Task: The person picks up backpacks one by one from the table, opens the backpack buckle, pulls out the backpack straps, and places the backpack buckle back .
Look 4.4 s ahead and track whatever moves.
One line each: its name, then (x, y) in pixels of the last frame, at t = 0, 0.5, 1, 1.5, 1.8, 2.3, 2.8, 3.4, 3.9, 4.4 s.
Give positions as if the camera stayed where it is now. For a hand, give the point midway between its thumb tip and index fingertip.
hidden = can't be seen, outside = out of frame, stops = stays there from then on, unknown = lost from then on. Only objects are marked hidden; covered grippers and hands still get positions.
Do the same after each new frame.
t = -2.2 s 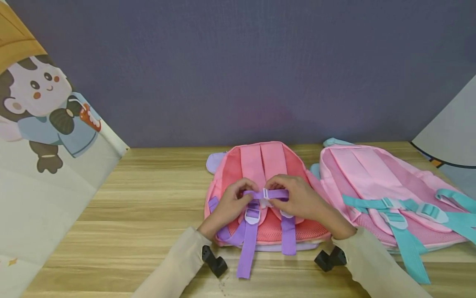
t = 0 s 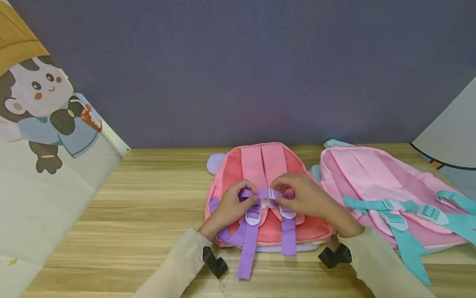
coral pink backpack with purple straps: (266, 197) (266, 197) (267, 198) (267, 198) (264, 200) (251, 201) (244, 200) stops
left hand: (259, 197) (260, 197) (259, 193) (259, 198) (255, 203) (239, 205) (230, 201) (228, 191) (263, 193) (319, 191)
right hand: (276, 196) (274, 197) (283, 193) (298, 193) (298, 198) (292, 200) (286, 199) (290, 196) (327, 190) (384, 172)

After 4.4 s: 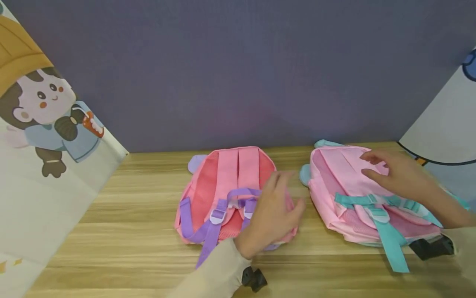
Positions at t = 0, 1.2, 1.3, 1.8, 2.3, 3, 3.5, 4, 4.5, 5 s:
coral pink backpack with purple straps: (237, 198) (237, 198) (237, 198) (237, 198) (237, 198) (209, 197) stops
light pink backpack with teal straps: (367, 195) (363, 196) (359, 196) (342, 197) (344, 196) (315, 197) (318, 198) stops
left hand: (303, 186) (352, 214) (348, 215) (332, 215) (331, 213) (295, 212) (294, 211) (296, 212) (313, 200) (311, 208)
right hand: (366, 168) (420, 177) (418, 177) (397, 179) (394, 181) (364, 182) (362, 184) (357, 182) (335, 181) (317, 201)

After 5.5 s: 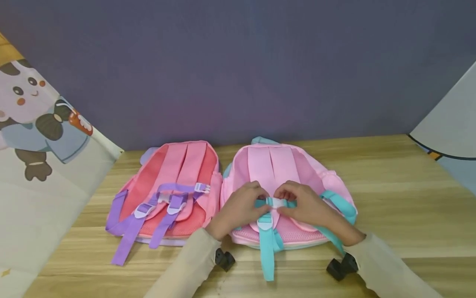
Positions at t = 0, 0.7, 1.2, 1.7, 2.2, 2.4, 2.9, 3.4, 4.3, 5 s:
right hand: (279, 207) (281, 207) (280, 208) (282, 208) (283, 208) (285, 208) (286, 207) (288, 206) (289, 205) (285, 204)

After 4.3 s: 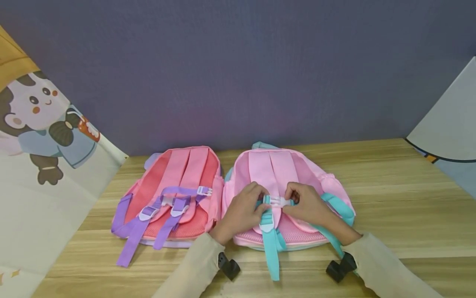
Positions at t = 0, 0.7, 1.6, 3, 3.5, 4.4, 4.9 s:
right hand: (289, 207) (285, 206) (273, 206) (274, 202) stops

